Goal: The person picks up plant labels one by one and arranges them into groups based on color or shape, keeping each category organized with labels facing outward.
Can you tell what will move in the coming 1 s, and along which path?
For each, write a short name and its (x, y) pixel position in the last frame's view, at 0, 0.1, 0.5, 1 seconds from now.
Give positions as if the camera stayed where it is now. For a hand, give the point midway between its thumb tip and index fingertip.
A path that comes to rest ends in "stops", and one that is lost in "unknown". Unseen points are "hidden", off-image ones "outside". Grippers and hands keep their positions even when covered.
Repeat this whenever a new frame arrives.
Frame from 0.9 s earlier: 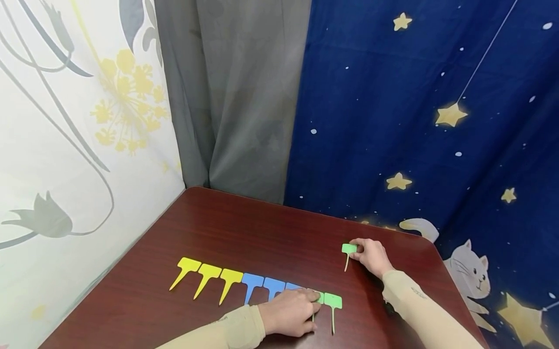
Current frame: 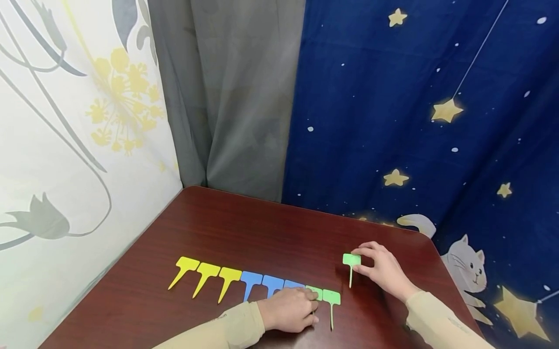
green T-shaped plant label: (351, 262) (352, 266) (350, 281) (350, 297)
right hand: (348, 262) (348, 265) (346, 281) (345, 298)

